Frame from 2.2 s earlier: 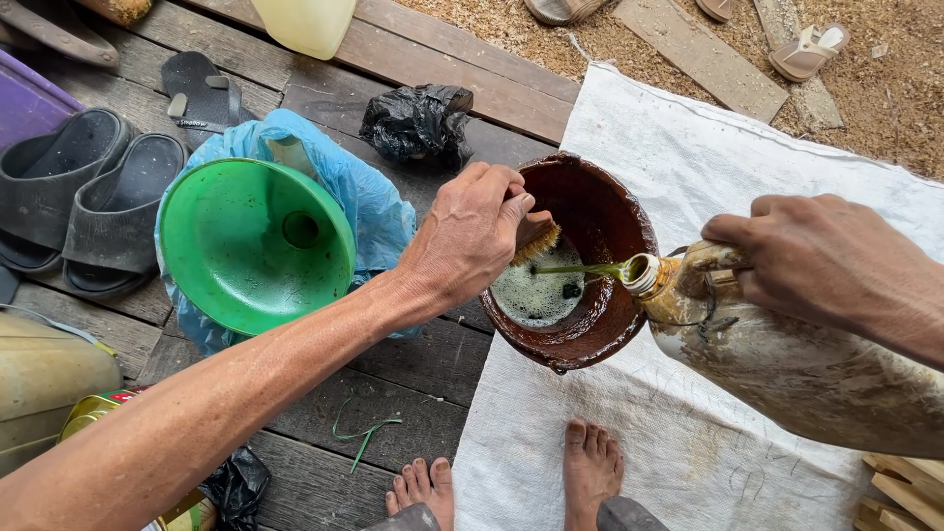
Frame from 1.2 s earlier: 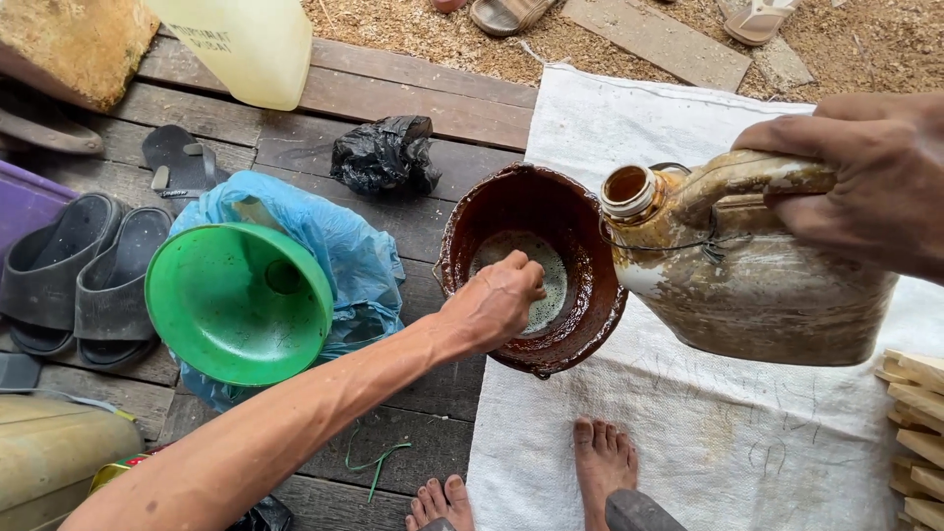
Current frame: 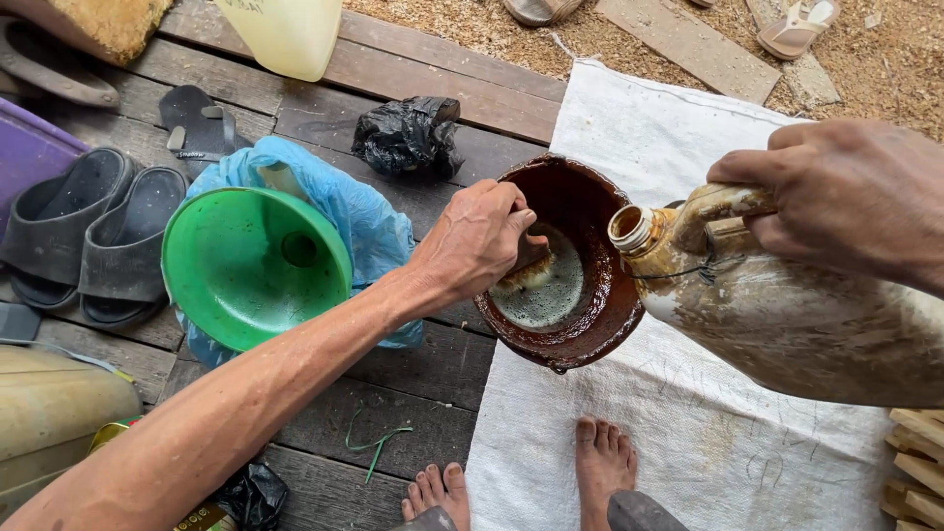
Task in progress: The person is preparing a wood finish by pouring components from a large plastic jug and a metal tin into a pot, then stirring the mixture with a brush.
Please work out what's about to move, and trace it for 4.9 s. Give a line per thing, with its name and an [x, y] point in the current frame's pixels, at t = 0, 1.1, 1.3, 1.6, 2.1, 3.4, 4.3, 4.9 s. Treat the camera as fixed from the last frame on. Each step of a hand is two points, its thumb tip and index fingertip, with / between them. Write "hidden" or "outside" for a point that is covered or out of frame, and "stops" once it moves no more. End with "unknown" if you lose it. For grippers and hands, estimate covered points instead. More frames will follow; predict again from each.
large stained plastic jug: [782, 310] [778, 321] [779, 324] [783, 325] [772, 305] [719, 38] [514, 17] [438, 72]
paint brush: [527, 258] [528, 249] [528, 251] [529, 253] [518, 277] [501, 264] stops
crumpled black plastic bag with jug cap: [407, 139] [407, 139] [407, 139] [407, 139] [407, 139] [407, 139] [414, 116] outside
left hand: [530, 212]/[517, 223] [534, 209]/[521, 220] [532, 209]/[521, 225] [534, 213]/[522, 227] [513, 248]/[510, 245] [389, 88]/[366, 69] [401, 140]/[383, 116] outside
right hand: [757, 212]/[715, 172] [703, 236]/[688, 213] [706, 231]/[684, 209] [674, 250]/[689, 214] [750, 222]/[711, 182] outside outside [451, 23]/outside

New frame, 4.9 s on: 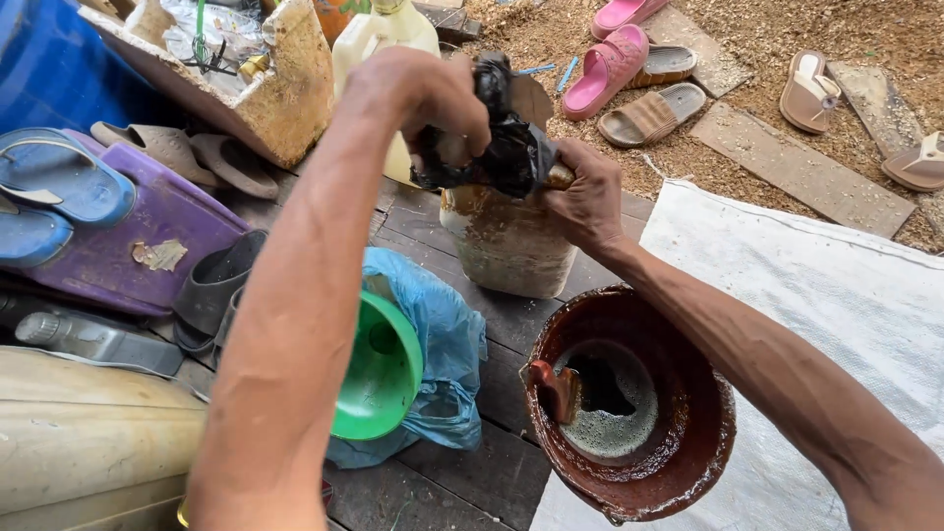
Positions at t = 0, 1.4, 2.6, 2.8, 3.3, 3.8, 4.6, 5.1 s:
red and green metal varnish tin: outside outside outside outside outside [647, 462] [842, 446] [765, 424]
round screw cap with white inside: [209, 504] [209, 504] outside outside [388, 523] [582, 518] [499, 510] [485, 509]
small round metal seal: hidden hidden hidden hidden hidden hidden [785, 370] [713, 361]
left hand: [460, 149]/[454, 136] [400, 166]/[374, 119] outside/[273, 520] outside outside outside/[581, 488] [521, 521]/[524, 507] [734, 436]/[715, 410]
right hand: [531, 178]/[537, 153] [539, 194]/[541, 145] outside/[373, 517] outside outside/[518, 508] outside/[693, 425] [784, 509]/[869, 456] [743, 477]/[846, 427]

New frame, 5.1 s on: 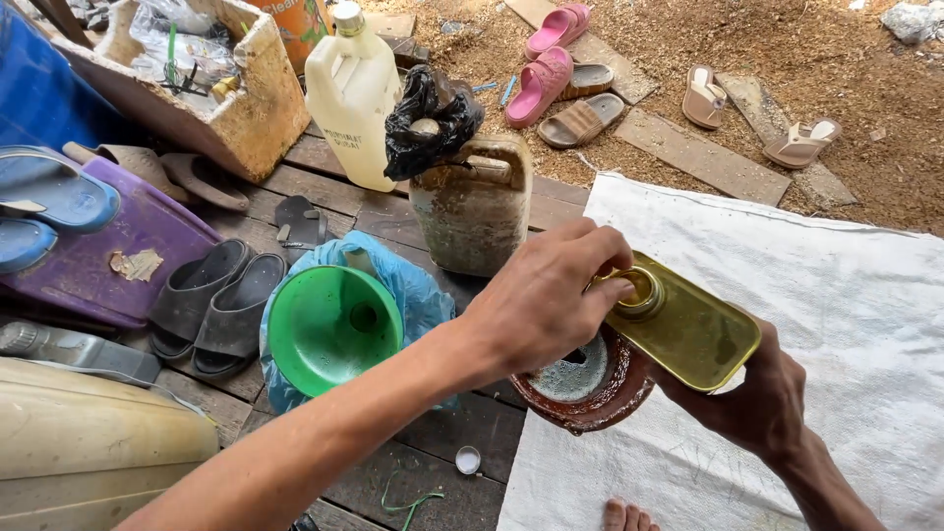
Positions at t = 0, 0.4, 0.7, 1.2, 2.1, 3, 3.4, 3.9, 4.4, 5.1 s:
paint brush: [522, 349] [522, 349] [522, 349] [522, 349] [522, 349] [529, 352] [526, 341] [527, 321] [518, 331] [512, 339]
red and green metal varnish tin: [676, 327] [672, 322] [676, 314] [672, 316] [772, 318] [676, 306] [675, 319] [684, 335] [698, 346] [705, 347]
small round metal seal: [634, 288] [636, 278] [644, 267] hidden hidden [578, 503] stops
left hand: [629, 289]/[617, 278] [628, 266]/[616, 266] [645, 275]/[630, 278] [644, 285]/[633, 265] [596, 529]/[583, 524] [516, 327]/[515, 322] [520, 297]/[515, 306] [513, 278]/[510, 287] [515, 277]/[512, 281] [520, 279]/[517, 279]
right hand: [665, 373]/[728, 316] [663, 366]/[723, 310] [658, 353]/[722, 297] [653, 344]/[708, 292] [737, 362]/[827, 304] [694, 358]/[703, 270] [690, 370]/[692, 291] [676, 375]/[687, 319] [673, 380]/[686, 329] [670, 383]/[675, 332]

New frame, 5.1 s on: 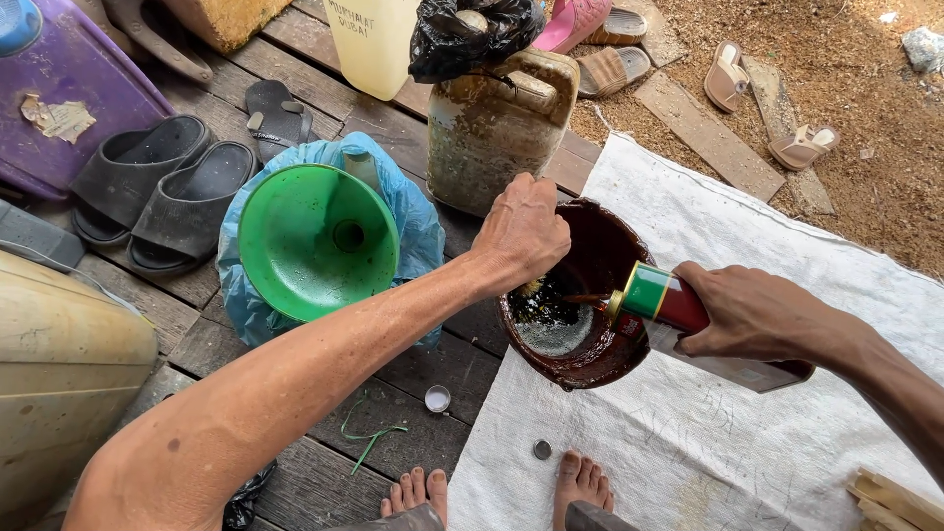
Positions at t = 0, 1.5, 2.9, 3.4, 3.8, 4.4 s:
paint brush: [531, 282] [523, 302] [517, 305] [525, 303] stops
red and green metal varnish tin: [708, 322] [677, 285] [677, 252] [664, 237] [646, 240] [637, 266]
left hand: [548, 219]/[543, 218] [529, 267]/[519, 262] [575, 240]/[562, 227] [600, 256]/[626, 222] [626, 216]/[706, 134] [604, 262]/[685, 188]
right hand: [676, 352]/[689, 302] [666, 317]/[626, 284] [676, 268]/[630, 264] [698, 255]/[644, 245] [674, 250]/[622, 260] [658, 280]/[622, 299]

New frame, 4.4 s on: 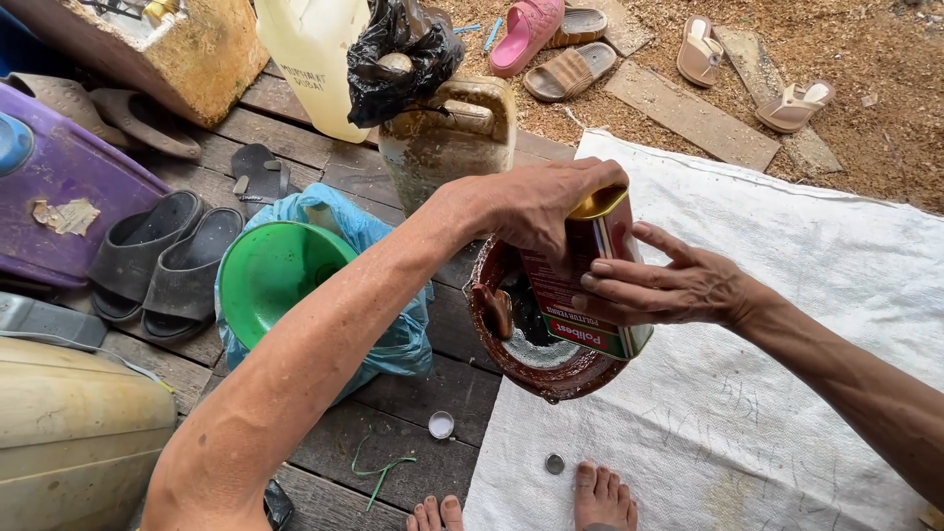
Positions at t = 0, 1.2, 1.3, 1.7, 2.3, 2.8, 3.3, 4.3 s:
crumpled black plastic bag with jug cap: [403, 62] [403, 62] [403, 62] [403, 62] [403, 62] [403, 62] [387, 59] outside
red and green metal varnish tin: [590, 273] [590, 266] [591, 268] [602, 269] [597, 266] [536, 274] [540, 294] [541, 292]
left hand: [557, 274]/[626, 187] [598, 270]/[679, 201] [594, 255]/[678, 196] [584, 263]/[647, 217] [582, 247]/[639, 221] [537, 288]/[557, 262] [530, 286]/[544, 256] [540, 285]/[555, 251]
right hand: [614, 284]/[578, 309] [593, 309]/[628, 246] [594, 309]/[630, 249] [590, 305]/[627, 263] [591, 300]/[627, 257] [588, 334]/[606, 254] [393, 60]/[422, 50] [416, 9]/outside

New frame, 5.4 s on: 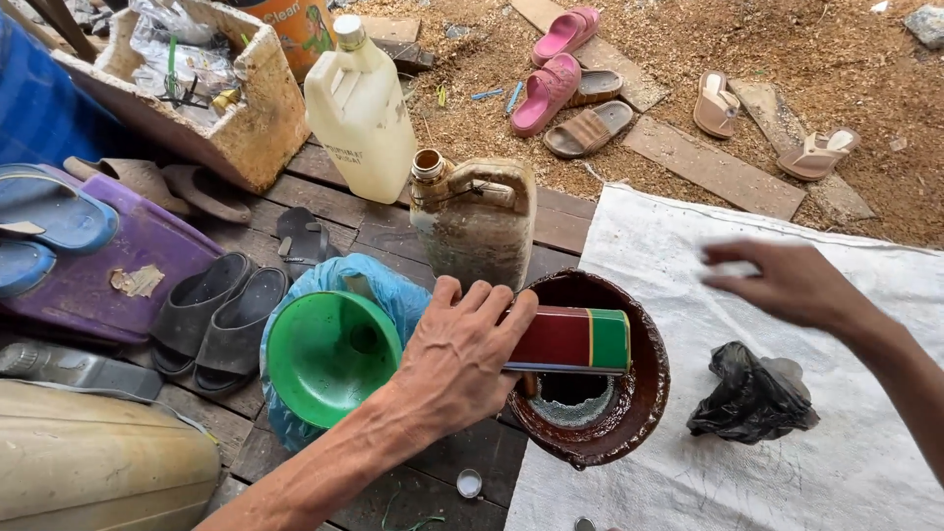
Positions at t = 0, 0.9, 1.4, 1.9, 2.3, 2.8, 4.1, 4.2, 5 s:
large stained plastic jug: [472, 221] [552, 163] [795, 173] [814, 335] [829, 368] [860, 393] [870, 398] [871, 399] [862, 401]
red and green metal varnish tin: [546, 339] [525, 303] [537, 294] [533, 295] [529, 295] [535, 305] [538, 315] stops
left hand: [519, 369]/[526, 297] [510, 351]/[484, 283] [511, 344]/[491, 276] [512, 342]/[495, 275] [504, 344]/[498, 274] [508, 348]/[512, 281] [510, 352]/[518, 288] stops
right hand: [704, 287]/[701, 251] [570, 123]/[596, 98] [823, 84]/[831, 22] [813, 267]/[749, 209] [767, 296]/[710, 247] [768, 294]/[702, 263] [738, 306]/[671, 281] [735, 307]/[671, 283] [726, 307]/[659, 286]

